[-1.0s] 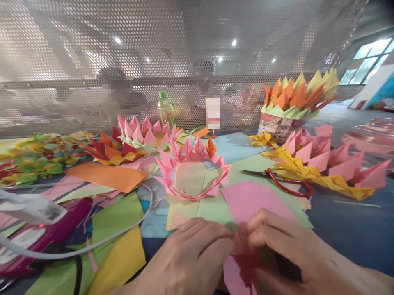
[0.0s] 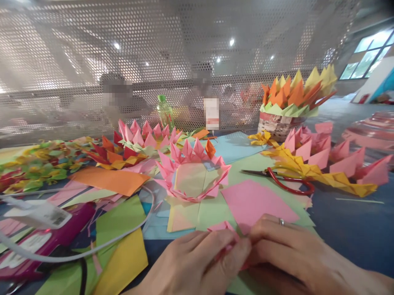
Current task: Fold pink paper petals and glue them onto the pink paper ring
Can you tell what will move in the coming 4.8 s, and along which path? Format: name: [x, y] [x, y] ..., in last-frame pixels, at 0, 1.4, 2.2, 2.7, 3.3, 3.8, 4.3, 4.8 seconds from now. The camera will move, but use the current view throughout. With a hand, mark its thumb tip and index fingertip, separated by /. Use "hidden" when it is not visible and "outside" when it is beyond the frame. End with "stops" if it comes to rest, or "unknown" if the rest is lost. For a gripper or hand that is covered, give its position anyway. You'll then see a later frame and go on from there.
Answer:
folded pink paper petal: [233, 239] [238, 248] [244, 244] [238, 245] [230, 241] [227, 242] [225, 243] [227, 255]
left hand: [227, 261]/[246, 249] [228, 240]/[238, 248] [236, 250]/[241, 257] [227, 248]/[238, 253] [224, 260]/[234, 254] [209, 245]/[224, 260] [218, 233]/[236, 219] [218, 237]/[227, 240]
right hand: [255, 263]/[249, 273] [251, 247]/[258, 257] [252, 244]/[251, 244] [248, 247]/[250, 244] [249, 250]/[239, 257] [251, 250]/[233, 256] [250, 252]/[230, 253] [256, 244]/[241, 246]

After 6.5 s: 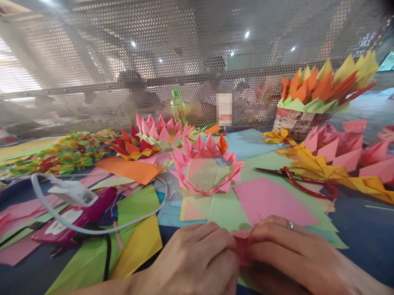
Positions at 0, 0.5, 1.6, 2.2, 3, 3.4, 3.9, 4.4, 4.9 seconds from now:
folded pink paper petal: [242, 247] [240, 252] [238, 245] [242, 248] [240, 250] [239, 252] [242, 269] [240, 242] [233, 234]
left hand: [236, 260]/[236, 272] [242, 289]/[237, 280] [239, 276]/[244, 271] [243, 282]/[234, 277] unknown
right hand: [257, 260]/[246, 261] [256, 266]/[253, 275] [252, 252]/[260, 262] [251, 249]/[250, 244] [250, 245]/[248, 245] [256, 250]/[251, 249] [259, 253]/[252, 252] [260, 237]/[258, 237] [252, 247]/[246, 247]

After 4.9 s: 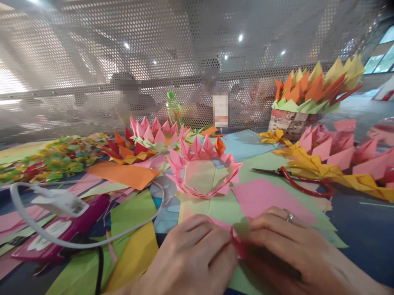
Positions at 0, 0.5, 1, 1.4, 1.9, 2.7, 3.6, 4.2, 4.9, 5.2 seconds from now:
folded pink paper petal: [235, 239] [241, 250] [242, 258] [238, 251] [239, 247] [236, 247] [239, 245] [229, 244] [226, 247] [228, 253]
left hand: [232, 249]/[231, 265] [238, 253]/[244, 247] [240, 263]/[243, 261] [237, 265]/[239, 272] [234, 251]/[238, 260] [227, 245]/[230, 258] [237, 259]/[233, 260] [214, 260]/[225, 265] [213, 229]/[222, 227] [226, 242]/[237, 228]
right hand: [254, 251]/[247, 251] [266, 246]/[250, 252] [262, 251]/[251, 264] [256, 251]/[252, 262] [249, 249]/[248, 256] [252, 243]/[253, 246] [256, 245]/[252, 258] [260, 249]/[250, 261] [265, 257]/[249, 265] [276, 263]/[245, 267]

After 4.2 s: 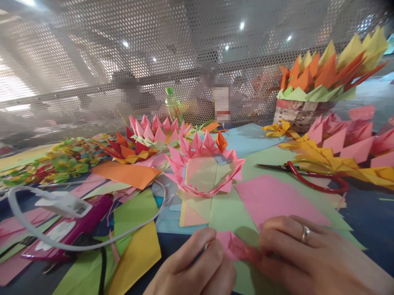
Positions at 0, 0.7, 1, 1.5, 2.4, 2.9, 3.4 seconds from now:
folded pink paper petal: [231, 245] [228, 249] [230, 255] [236, 259] [233, 235] [245, 162] [238, 179]
left hand: [216, 263]/[228, 266] [215, 231]/[224, 228] [228, 244]/[239, 229] [236, 282]/[249, 255] [227, 242]/[230, 251] [258, 160]/[246, 155] [247, 171]/[238, 186]
right hand: [265, 250]/[255, 262] [270, 260]/[254, 267] [283, 266]/[250, 269] [285, 264]/[250, 271] [247, 255]/[253, 261] [241, 185]/[236, 196] [241, 201]/[234, 207]

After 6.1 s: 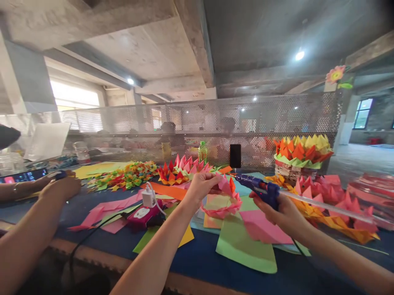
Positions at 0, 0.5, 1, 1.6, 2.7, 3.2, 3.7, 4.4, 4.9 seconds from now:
folded pink paper petal: [223, 184] [226, 187] [224, 182] [214, 174] [214, 175] [216, 176] [217, 177] [228, 184] [237, 177]
blue hot glue gun: [261, 189] [263, 212] hidden hidden hidden [284, 236] [284, 236] [284, 236] [288, 232]
left hand: [224, 177]/[223, 185] [227, 182]/[228, 187] [225, 175]/[227, 181] [212, 169]/[215, 177] [212, 170]/[214, 180] [214, 172]/[215, 182] [215, 173]/[215, 183] [228, 177]/[228, 182] [238, 171]/[238, 176]
right hand: [256, 201]/[255, 203] [257, 218]/[261, 222] unknown

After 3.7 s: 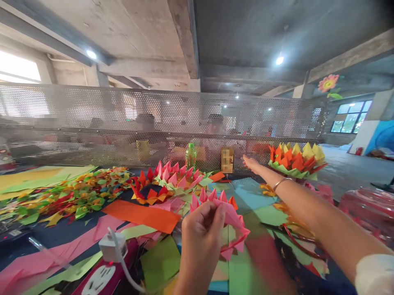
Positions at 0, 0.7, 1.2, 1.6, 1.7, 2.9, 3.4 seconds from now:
folded pink paper petal: [229, 214] [244, 223] [253, 208] [240, 216] [241, 218] outside [262, 236]
blue hot glue gun: [291, 260] [291, 260] [294, 256] [287, 222] [288, 228] [354, 236] [309, 231]
flat pink paper square: [266, 256] [266, 256] [268, 256] [269, 213] [271, 220] [319, 294] [311, 289]
left hand: [226, 208]/[225, 222] [245, 214]/[243, 218] [255, 201]/[253, 207] [244, 209]/[240, 218] [242, 209]/[239, 217] outside [263, 227]/[262, 234]
right hand: [239, 162]/[241, 161] outside/[312, 266] [335, 291]/[306, 255] [285, 247]/[273, 229] [284, 251]/[273, 231] [376, 287]/[370, 276] [329, 272]/[326, 265]

